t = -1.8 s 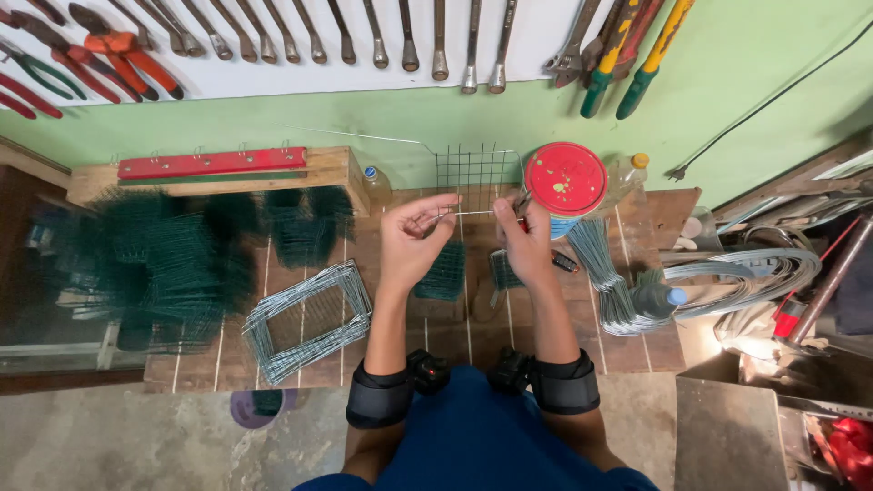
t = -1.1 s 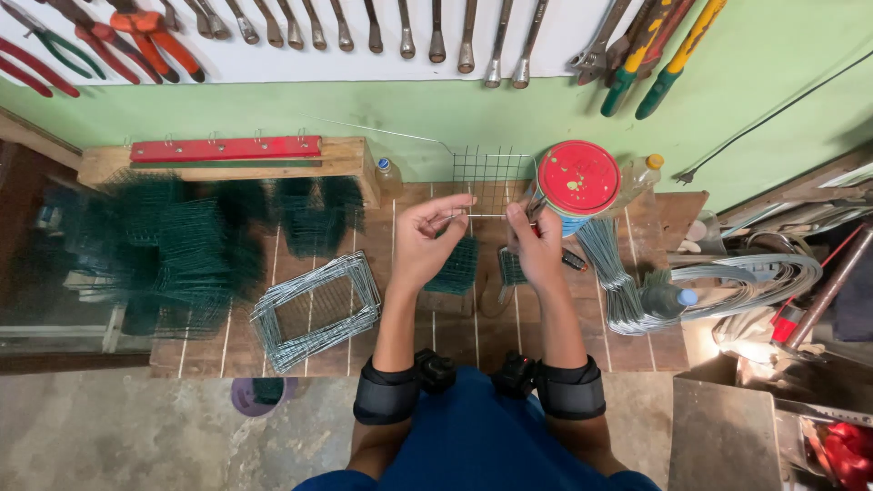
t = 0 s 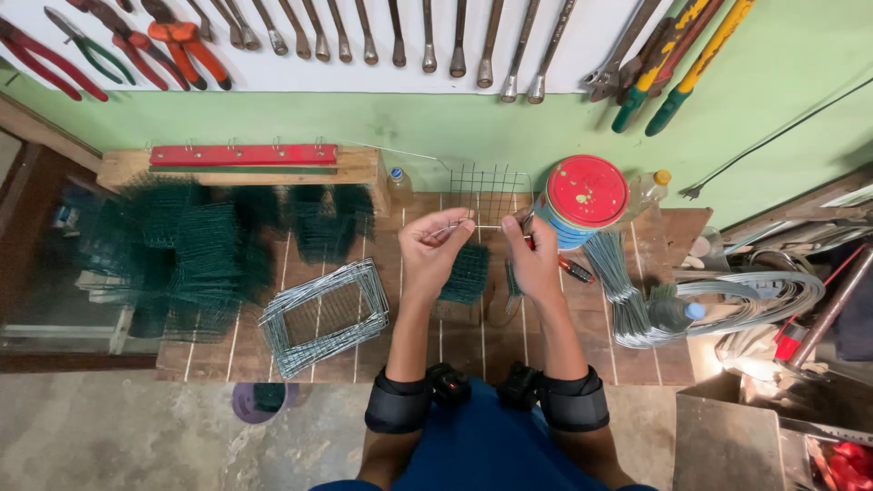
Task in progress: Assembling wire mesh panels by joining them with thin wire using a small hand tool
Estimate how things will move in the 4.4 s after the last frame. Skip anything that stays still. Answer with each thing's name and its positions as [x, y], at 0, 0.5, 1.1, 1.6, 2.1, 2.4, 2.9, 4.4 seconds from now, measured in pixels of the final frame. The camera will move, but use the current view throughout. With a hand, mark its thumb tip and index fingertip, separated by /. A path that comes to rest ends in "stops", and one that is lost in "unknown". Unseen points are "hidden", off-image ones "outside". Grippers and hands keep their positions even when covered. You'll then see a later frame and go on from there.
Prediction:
green mesh square on bent wire frame: [487, 195] [475, 200] [444, 202] [416, 203] [400, 213] [398, 218] [404, 214] [424, 204]
small red-handled pliers: [528, 229] [520, 238] [483, 239] [453, 241] [439, 250] [438, 256] [452, 254] [466, 250]
left hand: [468, 226]/[465, 211] [455, 231]/[456, 215] [413, 233]/[420, 216] [386, 228]/[391, 218] [381, 239]/[381, 227] [380, 241]/[380, 228] [376, 245]/[375, 219] [394, 261]/[394, 215]
right hand: [507, 220]/[507, 235] [498, 226]/[499, 242] [463, 226]/[466, 246] [434, 229]/[434, 245] [419, 239]/[418, 254] [417, 244]/[418, 259] [434, 242]/[429, 256] [446, 238]/[438, 250]

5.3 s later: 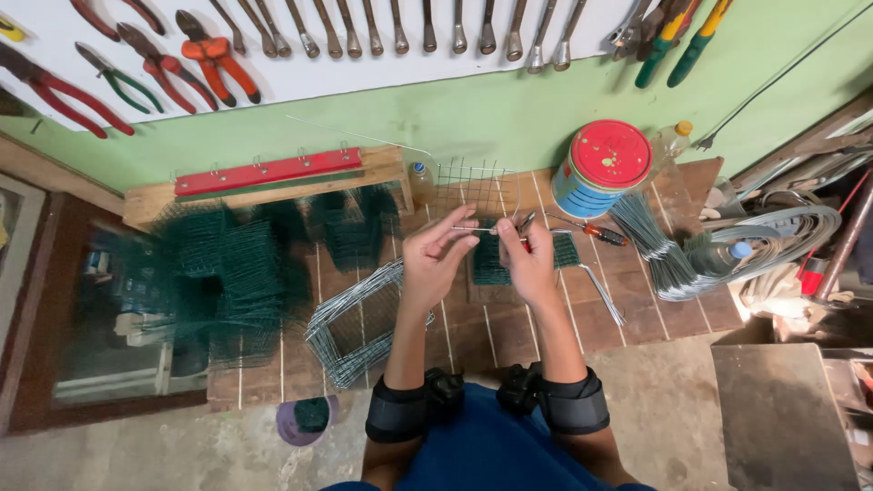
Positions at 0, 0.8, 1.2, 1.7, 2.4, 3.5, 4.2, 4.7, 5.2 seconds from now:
green mesh square on bent wire frame: [469, 194] [465, 203] [481, 208] [522, 205] [553, 209] [581, 189] [585, 194] stops
small red-handled pliers: [525, 233] [509, 243] [527, 248] [573, 239] [600, 240] [631, 226] [637, 229] [636, 232] [638, 240]
left hand: [473, 240]/[467, 205] [461, 235]/[456, 209] [477, 237]/[476, 217] [524, 233]/[520, 209] [561, 239]/[555, 210] [589, 228]/[579, 193] [597, 240]/[585, 200] [600, 238]/[586, 204] [606, 233]/[594, 206]
right hand: [504, 224]/[497, 235] [490, 234]/[505, 258] [506, 239]/[512, 256] [553, 232]/[547, 243] [579, 233]/[572, 245] [610, 219]/[604, 234] [618, 222]/[612, 236] [617, 225]/[609, 239] [620, 231]/[619, 245]

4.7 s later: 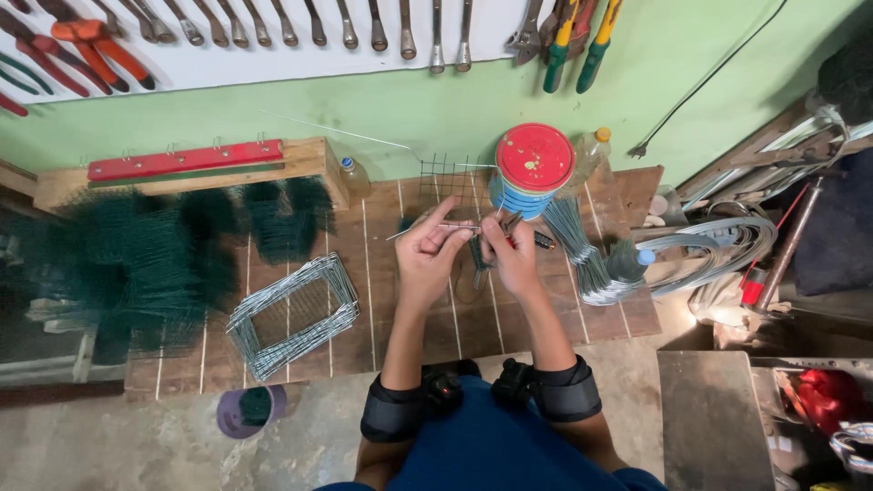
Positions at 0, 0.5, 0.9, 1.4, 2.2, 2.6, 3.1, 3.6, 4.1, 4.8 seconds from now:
green mesh square on bent wire frame: [454, 191] [456, 191] [466, 197] [471, 199] [465, 245] [438, 215] [399, 175] [356, 176] [346, 179] [334, 185]
small red-handled pliers: [509, 228] [509, 235] [518, 240] [524, 239] [522, 216] [505, 208] [463, 210] [419, 221] [404, 226] [393, 229]
left hand: [466, 232]/[454, 198] [470, 227]/[461, 200] [481, 238]/[470, 199] [478, 233]/[455, 193] [445, 224]/[429, 175] [405, 211]/[389, 169] [388, 225]/[380, 188] [342, 214]/[329, 185] [327, 218]/[318, 188] [328, 217]/[321, 194]
right hand: [488, 221]/[485, 235] [490, 226]/[493, 241] [497, 231]/[501, 248] [502, 231]/[494, 242] [505, 215]/[490, 217] [479, 205]/[484, 225] [447, 193]/[445, 205] [399, 202]/[393, 214] [385, 207]/[378, 215] [372, 212]/[366, 218]

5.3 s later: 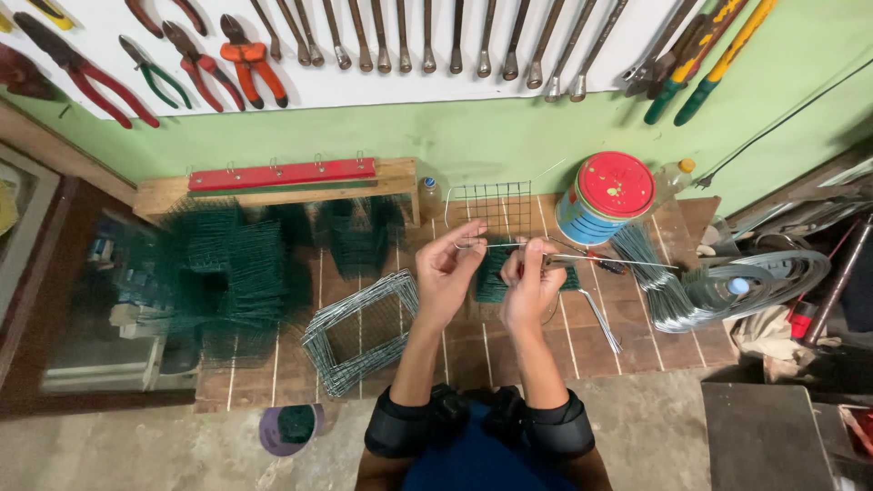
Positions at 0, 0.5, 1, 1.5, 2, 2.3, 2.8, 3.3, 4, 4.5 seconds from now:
green mesh square on bent wire frame: [492, 213] [479, 216] [479, 213] [490, 218] [475, 218] [464, 207] [455, 205] [459, 211] stops
small red-handled pliers: [552, 261] [546, 257] [542, 259] [546, 269] [538, 261] [528, 252] [519, 244] [517, 254] [523, 244] [524, 251]
right hand: [537, 243]/[525, 246] [526, 241]/[515, 253] [527, 242]/[517, 252] [529, 250]/[519, 251] [518, 247]/[510, 253] [508, 237]/[496, 248] [498, 232]/[490, 249] [498, 242]/[489, 250] [510, 231]/[497, 239] [504, 240]/[497, 244]

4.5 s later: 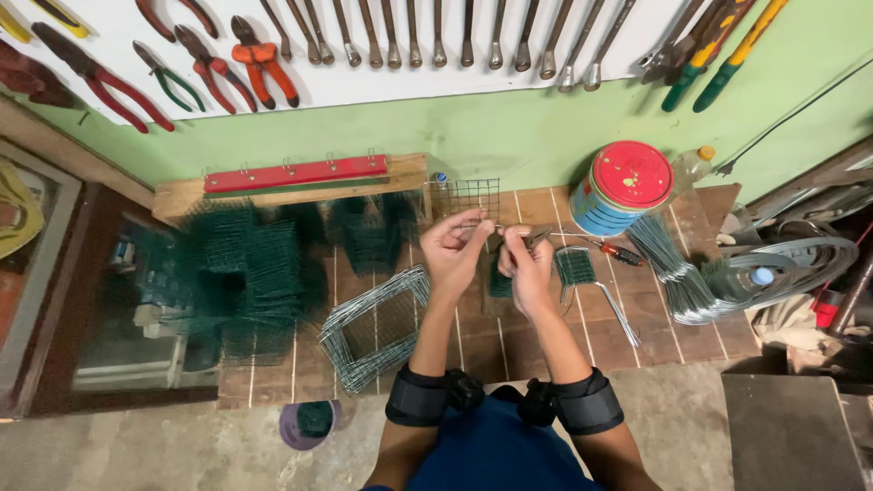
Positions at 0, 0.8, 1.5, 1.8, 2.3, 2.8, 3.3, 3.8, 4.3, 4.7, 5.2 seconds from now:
green mesh square on bent wire frame: [465, 205] [468, 202] [505, 203] [495, 189] [543, 209] [551, 242] [534, 257] [534, 253] [527, 254] [525, 256] [535, 242]
small red-handled pliers: [532, 243] [545, 241] [600, 244] [618, 252] [631, 258] [622, 266] [596, 266] [596, 258] [594, 260] [592, 261] [594, 249]
left hand: [487, 225]/[482, 209] [490, 229]/[485, 212] [465, 205]/[474, 178] [482, 219]/[467, 181] [552, 232]/[537, 199] [571, 264]/[563, 237] [542, 275]/[537, 274] [548, 274]/[540, 268] [536, 283]/[532, 275] [530, 273]/[525, 268] [542, 270]/[544, 259]
right hand: [511, 231]/[504, 235] [520, 233]/[516, 236] [549, 243]/[553, 236] [603, 228]/[608, 221] [610, 256]/[604, 244] [607, 258]/[608, 259] [580, 266]/[580, 261] [571, 262]/[574, 257] [567, 263]/[571, 260] [567, 267]/[573, 263] [583, 246]/[585, 249]

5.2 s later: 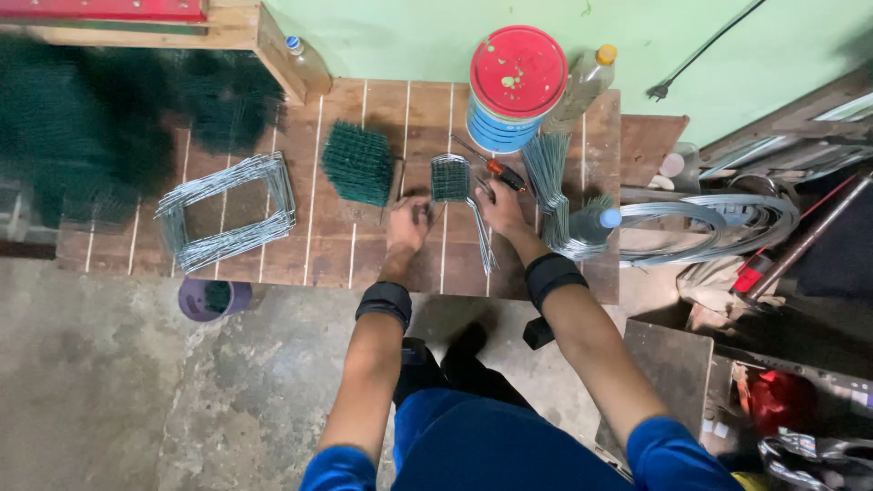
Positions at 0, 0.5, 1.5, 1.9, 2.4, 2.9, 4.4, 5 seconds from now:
small red-handled pliers: [490, 192] [567, 185] [661, 252] [680, 277] [710, 281] [616, 302] [429, 161] [429, 161]
bare bent wire frame: hidden hidden [608, 252] [615, 263] [646, 263] [556, 223] [239, 128] [221, 139]
left hand: [422, 213]/[425, 201] [517, 181]/[526, 167] [594, 246]/[600, 240] [610, 254]/[602, 233] [638, 259]/[643, 257] [517, 250]/[540, 229] [241, 169]/[232, 126] [229, 175]/[217, 133]
right hand: [476, 189]/[482, 192] [549, 177]/[547, 174] [627, 261]/[626, 245] [647, 283]/[642, 265] [672, 289]/[676, 274] [588, 296]/[594, 280] [392, 190]/[418, 136] [402, 195]/[415, 133]

